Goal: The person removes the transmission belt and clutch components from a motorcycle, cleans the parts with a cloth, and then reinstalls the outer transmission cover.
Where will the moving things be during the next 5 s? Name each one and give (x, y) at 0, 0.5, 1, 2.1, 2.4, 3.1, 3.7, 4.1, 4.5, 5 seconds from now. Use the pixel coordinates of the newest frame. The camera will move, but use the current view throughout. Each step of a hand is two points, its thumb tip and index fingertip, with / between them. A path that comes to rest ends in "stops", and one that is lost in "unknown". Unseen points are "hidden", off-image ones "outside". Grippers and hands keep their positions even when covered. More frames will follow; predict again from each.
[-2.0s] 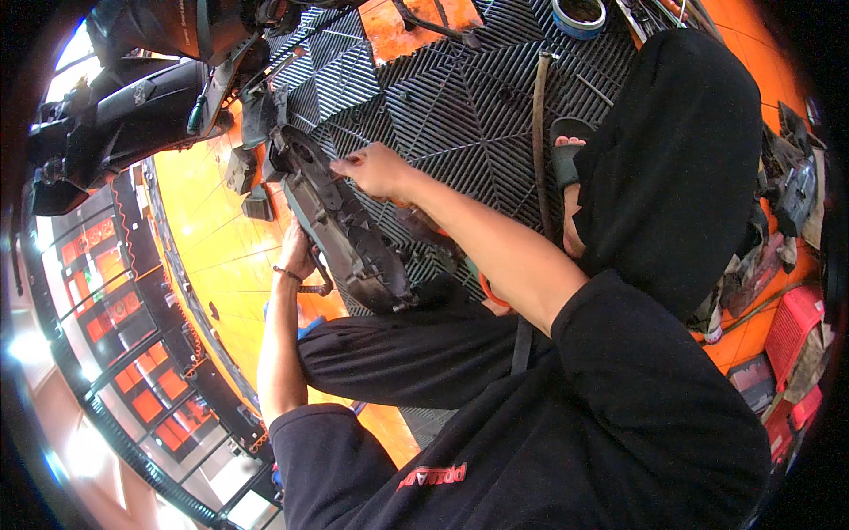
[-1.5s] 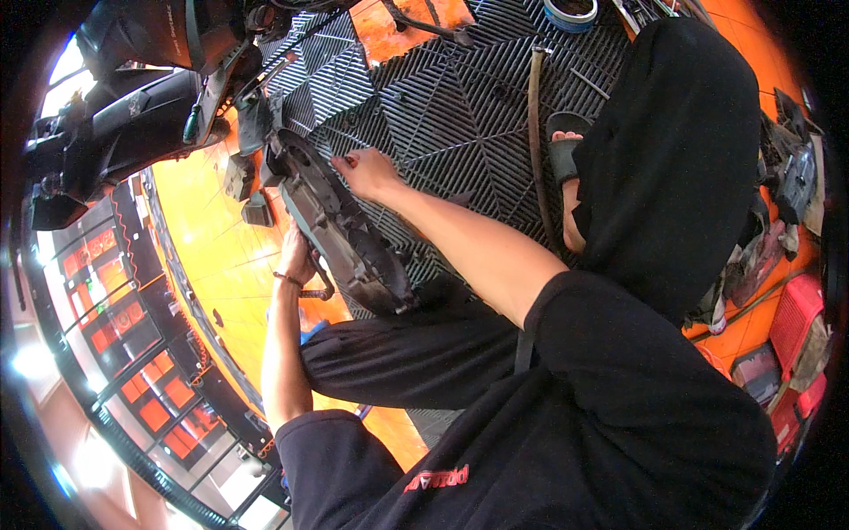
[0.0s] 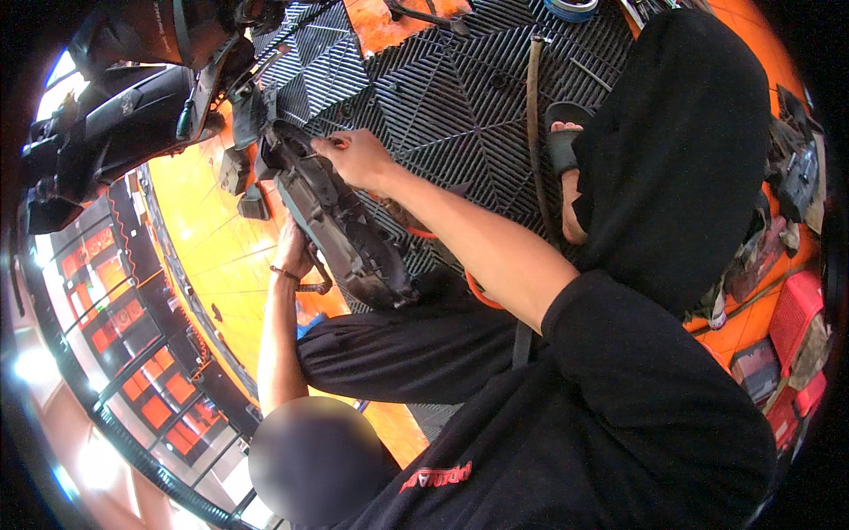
dark metal transmission cover: (337, 217) (336, 213) (334, 218) (338, 210) (341, 208) (346, 203) (289, 198) (266, 215) (273, 249) (305, 255)
air blow gun with orange hose: (365, 183) (360, 161) (390, 194) (382, 185) (370, 156) (388, 172) (393, 199) (395, 218) hidden (719, 204)
left hand: (292, 206)/(313, 211) (295, 201)/(315, 206) (294, 205)/(317, 209) (293, 202)/(316, 209) (301, 198)/(324, 203) (296, 188)/(328, 208) (233, 203)/(236, 207) (235, 233)/(238, 226) (239, 251)/(260, 263) (284, 257)/(274, 272)
right hand: (315, 144)/(330, 154) (315, 117)/(317, 130) (349, 170)/(351, 188) (338, 158)/(354, 162) (335, 118)/(340, 129) (360, 149)/(363, 166) (363, 180)/(367, 195) (358, 212)/(374, 217) unknown

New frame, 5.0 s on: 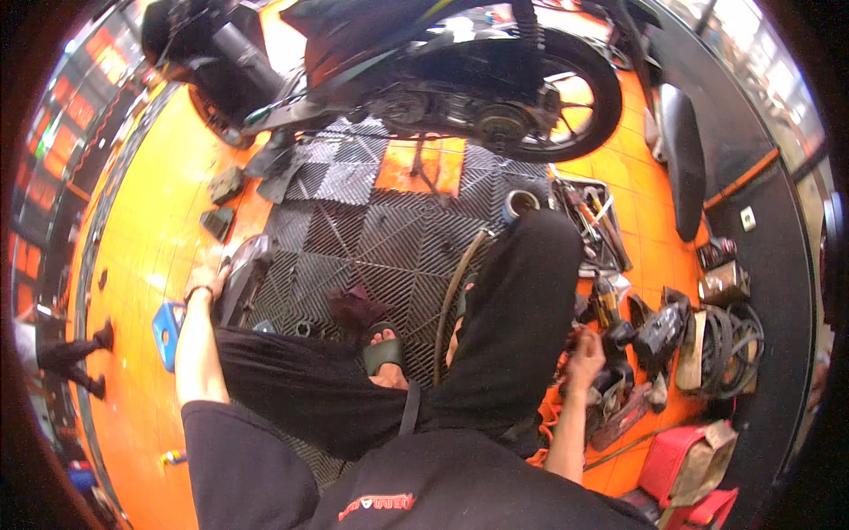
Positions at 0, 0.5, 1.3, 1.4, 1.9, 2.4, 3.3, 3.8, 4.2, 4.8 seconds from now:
dark metal transmission cover: (244, 281) (271, 266) (310, 245) (314, 238) (327, 245) (346, 238) (345, 207) (382, 209) (431, 183) (451, 139)
air blow gun with orange hose: (573, 347) hidden hidden hidden (541, 334) (541, 334) hidden hidden hidden hidden
right hand: (584, 331)/(579, 327) (526, 340)/(517, 339) (507, 180)/(502, 194) (498, 142)/(489, 156) (560, 230)/(565, 243) (436, 260)/(441, 253) (424, 167)/(431, 140) (450, 181)/(458, 165) (521, 230)/(508, 218) (519, 171)/(515, 169)

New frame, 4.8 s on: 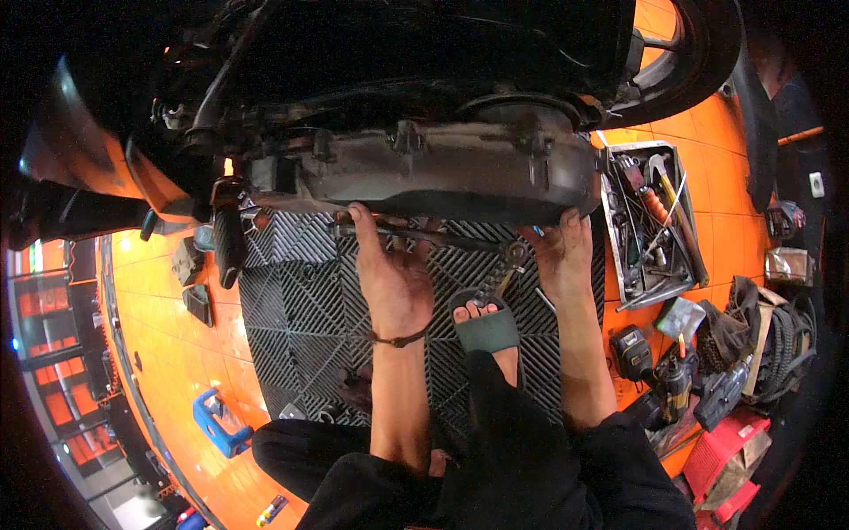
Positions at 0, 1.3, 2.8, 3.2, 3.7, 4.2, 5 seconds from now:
dark metal transmission cover: (424, 170) (432, 145) (437, 150) (418, 146) (443, 145) (454, 129) (478, 138)
left hand: (352, 214)/(384, 195) (268, 182)/(293, 164) (242, 195)/(270, 178) (265, 188)/(276, 167) (285, 183)/(291, 164) (315, 160)/(307, 154) (326, 173)/(308, 157)
right hand: (573, 209)/(560, 184) (551, 175)/(562, 155) (534, 162)/(592, 133) (564, 165)/(604, 137) (593, 159)/(610, 136) (622, 151)/(603, 119) (621, 163)/(614, 132)

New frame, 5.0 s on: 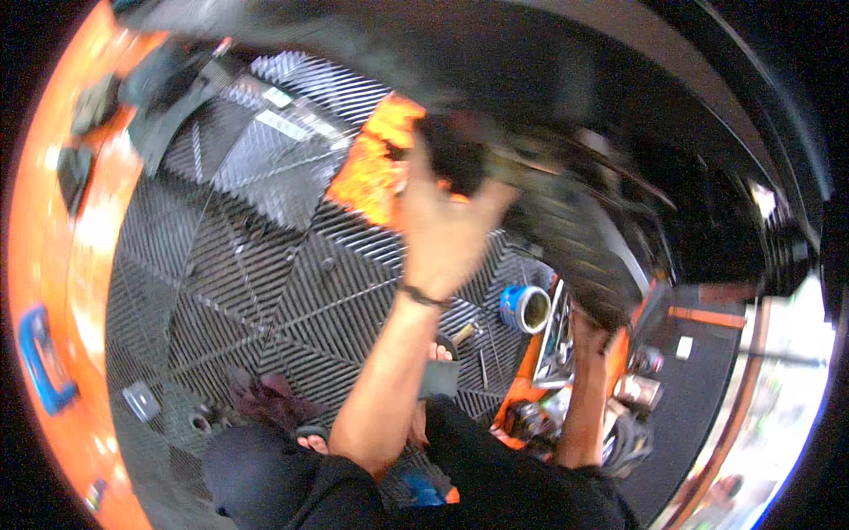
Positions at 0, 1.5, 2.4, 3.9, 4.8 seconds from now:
dark metal transmission cover: (584, 238) (570, 230) (569, 223) (590, 215) (567, 225)
left hand: (503, 179)/(449, 125) (416, 62)/(409, 70) (504, 177)/(511, 185) (490, 185)/(488, 203) (439, 74)/(425, 84)
right hand: (618, 295)/(613, 270) (627, 305)/(610, 267) (624, 303)/(610, 270) (641, 284)/(589, 237) (630, 290)/(610, 256)

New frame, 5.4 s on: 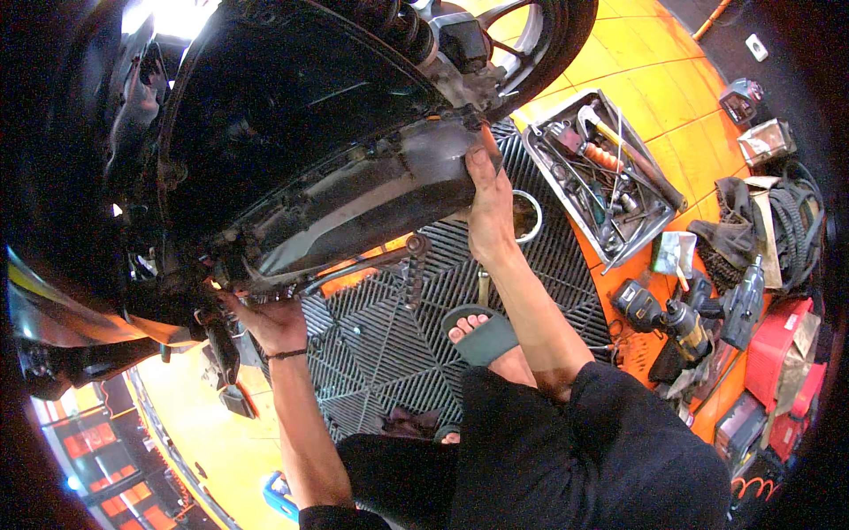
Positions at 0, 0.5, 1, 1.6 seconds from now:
dark metal transmission cover: (356, 209) (365, 201) (363, 201) (316, 174)
left hand: (217, 296)/(245, 264) (221, 295)/(257, 263) (227, 300)/(270, 250) (377, 272)/(333, 235)
right hand: (474, 144)/(470, 128) (588, 170)/(550, 146) (535, 177)/(507, 162) (368, 244)/(374, 208)

